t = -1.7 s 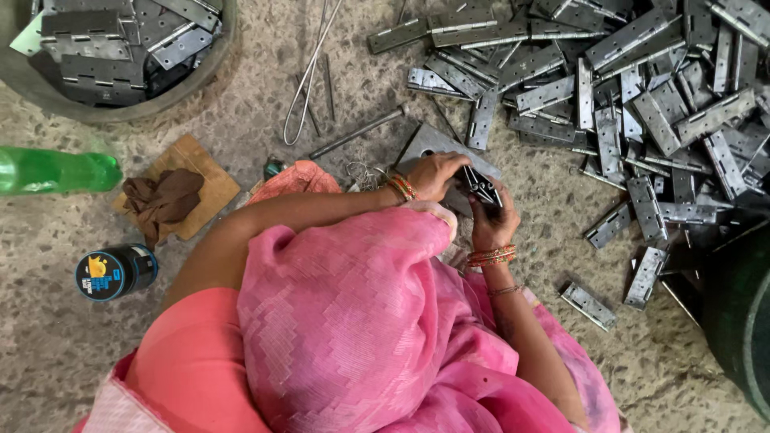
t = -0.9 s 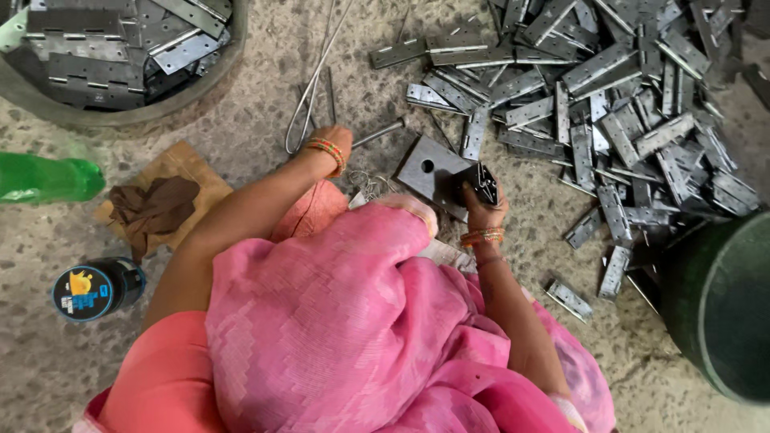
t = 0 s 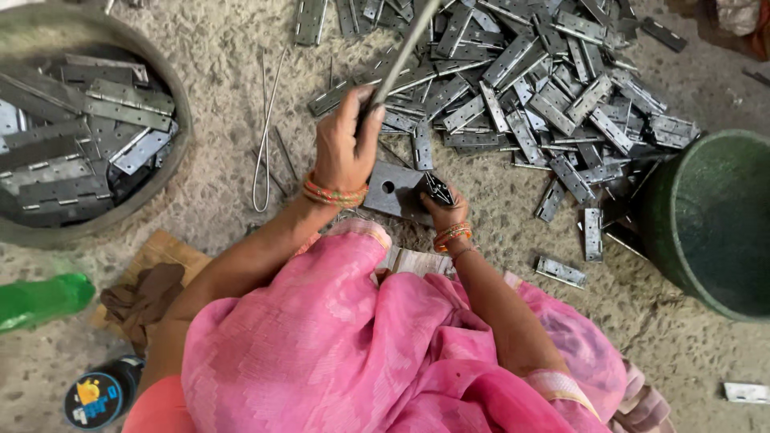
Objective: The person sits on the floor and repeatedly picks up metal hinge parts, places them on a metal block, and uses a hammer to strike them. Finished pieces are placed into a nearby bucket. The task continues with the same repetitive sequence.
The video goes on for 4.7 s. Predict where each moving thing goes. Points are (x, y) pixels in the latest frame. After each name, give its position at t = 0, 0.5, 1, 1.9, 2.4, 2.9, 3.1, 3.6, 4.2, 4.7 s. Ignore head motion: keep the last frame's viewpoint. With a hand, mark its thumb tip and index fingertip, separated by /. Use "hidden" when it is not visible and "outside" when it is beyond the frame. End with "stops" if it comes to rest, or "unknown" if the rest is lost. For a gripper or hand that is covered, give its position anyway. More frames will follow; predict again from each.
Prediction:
metal rod hammer: (403, 54) (419, 175) (435, 189) (411, 190) (330, 176) (324, 191) stops
stack of steel hinges: (436, 190) (434, 194) (434, 197) (432, 195) (430, 191) (421, 188) (400, 182) (265, 118) (123, 144) (123, 144)
left hand: (373, 122)/(369, 108) (397, 188)/(393, 181) (403, 203)/(405, 185) (388, 206)/(391, 193) (320, 184)/(321, 180) (396, 205)/(391, 179) (396, 206)/(392, 181) (314, 142)/(306, 133) (283, 139)/(291, 146) (358, 155)/(355, 144)
right hand: (419, 191)/(426, 179) (414, 194)/(422, 177) (414, 194)/(421, 181) (416, 197)/(426, 183) (433, 185)/(441, 176) (430, 190)/(426, 186) (417, 184)/(412, 181) (396, 186)/(389, 152) (498, 215)/(497, 199) (469, 223)/(464, 213)

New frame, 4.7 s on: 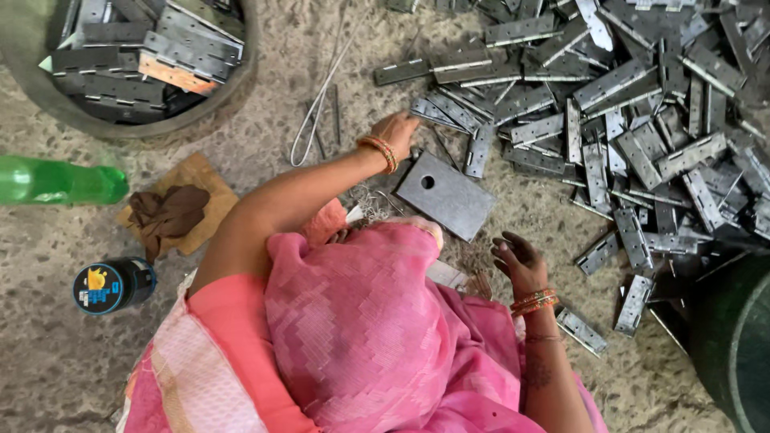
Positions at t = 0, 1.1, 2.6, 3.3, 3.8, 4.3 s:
shiny steel hinges: (436, 112) (455, 180) (470, 200) hidden hidden hidden
dark steel hinges: (462, 64) (462, 64) (462, 64) (462, 64) (462, 64) (451, 77)
left hand: (414, 139)/(415, 127) (444, 214)/(438, 201) (459, 214)/(445, 207) (291, 58)/(310, 64) (431, 147)/(434, 133) (427, 121)/(450, 88)
right hand: (505, 246)/(504, 233) (478, 244)/(475, 234) (485, 248)/(492, 238) (493, 243)/(495, 233) (488, 246)/(490, 235) (483, 251)/(484, 239)

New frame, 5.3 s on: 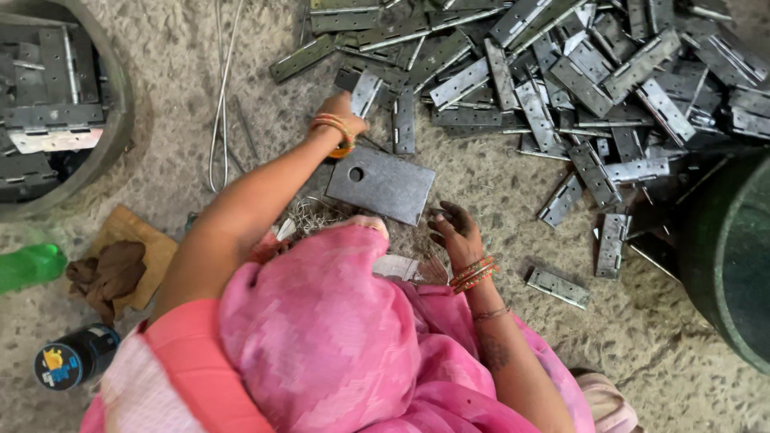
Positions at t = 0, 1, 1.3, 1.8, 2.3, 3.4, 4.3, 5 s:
metal rod hammer: (291, 174) (291, 174) (291, 174) (291, 174) (291, 174) (299, 166) (254, 80) (350, 150)
dark steel hinges: (360, 90) (367, 163) (429, 206) (438, 208) (433, 211) (420, 187) (396, 186) (397, 184)
left hand: (364, 127)/(349, 103) (364, 182)/(360, 167) (408, 219)/(409, 202) (416, 212)/(404, 207) (414, 212)/(406, 208) (297, 176)/(291, 158) (333, 116)/(327, 104) (373, 162)/(360, 167)
right hand: (440, 217)/(441, 203) (434, 212)/(434, 200) (438, 203)/(432, 203) (439, 207)/(441, 193) (445, 211)/(444, 205) (433, 189)/(457, 173) (427, 192)/(437, 193) (427, 195)/(435, 194)

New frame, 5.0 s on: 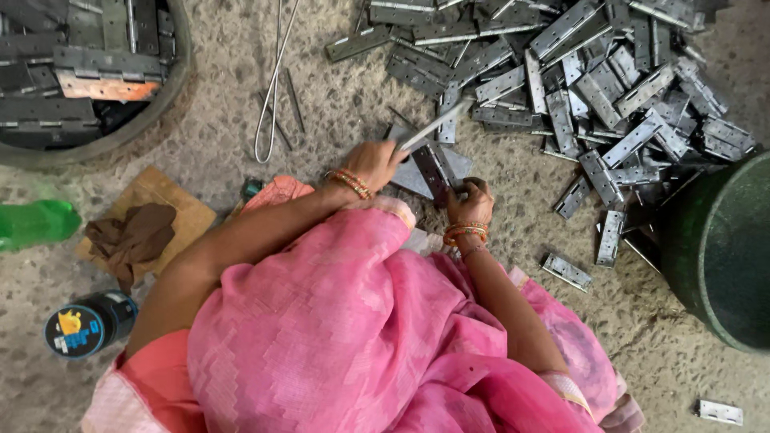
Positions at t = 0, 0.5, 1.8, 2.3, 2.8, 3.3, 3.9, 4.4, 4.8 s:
metal rod hammer: (427, 130) (406, 171) (418, 150) (385, 154) (384, 150) (384, 151) (386, 152) (386, 144) (478, 39)
dark steel hinges: (436, 172) (436, 175) (454, 183) (456, 186) (472, 172) (453, 161) stops
left hand: (412, 150)/(395, 154) (387, 185)/(377, 180) (404, 175)/(391, 168) (380, 166)/(360, 166) (378, 165)/(360, 163) (375, 169)/(361, 164) (374, 169)/(362, 163) (378, 152)/(362, 153) (420, 108)/(421, 93)
right hand: (448, 187)/(456, 187) (445, 194)/(453, 193) (452, 192)/(469, 199) (449, 195)/(462, 193) (470, 167)/(474, 168) (448, 156)/(463, 155) (448, 162)/(458, 158) (445, 158)/(457, 156) (443, 158)/(461, 154)

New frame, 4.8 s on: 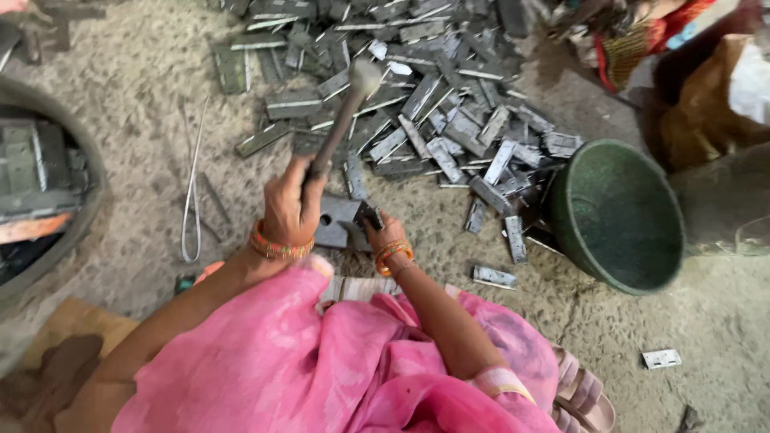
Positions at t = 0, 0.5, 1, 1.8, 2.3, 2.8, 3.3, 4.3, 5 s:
metal rod hammer: (340, 123) (359, 215) (358, 135) (344, 157) (371, 164) (362, 216) (379, 180) (271, 207) (277, 227)
dark steel hinges: (368, 216) (371, 214) (368, 216) (371, 217) (372, 219) (370, 222) (375, 220) (382, 227) (171, 157)
left hand: (320, 179)/(318, 168) (340, 232)/(328, 230) (338, 188)/(338, 167) (336, 202)/(336, 176) (345, 199)/(340, 195) (343, 233)/(335, 229) (348, 216)/(346, 197) (288, 216)/(283, 217) (159, 164)/(166, 189)
right hand: (362, 216)/(377, 209) (362, 218)/(369, 210) (362, 216)/(372, 211) (364, 220)/(372, 217) (366, 221)/(372, 216) (362, 225)/(372, 214) (366, 222)/(373, 220) (372, 220)/(369, 219) (388, 246)/(383, 242)

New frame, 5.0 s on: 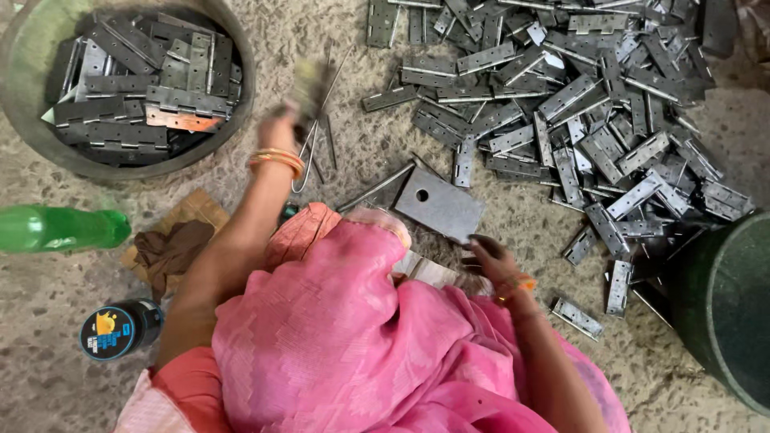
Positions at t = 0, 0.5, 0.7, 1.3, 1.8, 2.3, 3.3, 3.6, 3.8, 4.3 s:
dark gray steel hinges: (439, 123) (439, 123) (439, 123) (441, 126) (365, 84) hidden hidden hidden hidden hidden
olive-tinted steel hinge: (390, 97) (390, 97) (390, 97) (390, 97) (390, 97) (390, 97) (395, 145) (443, 138) (441, 174) (436, 188)
left hand: (297, 98)/(294, 122) (386, 152)/(384, 150) (411, 161)/(410, 153) (429, 148)/(442, 138) (373, 74)/(368, 69) unknown
right hand: (475, 244)/(470, 238) (503, 255)/(495, 249) (494, 252)/(487, 247) (485, 257)/(478, 251) (485, 256)/(479, 251) (482, 260)/(475, 255) (473, 255)/(469, 250) (471, 252)/(466, 246) stops

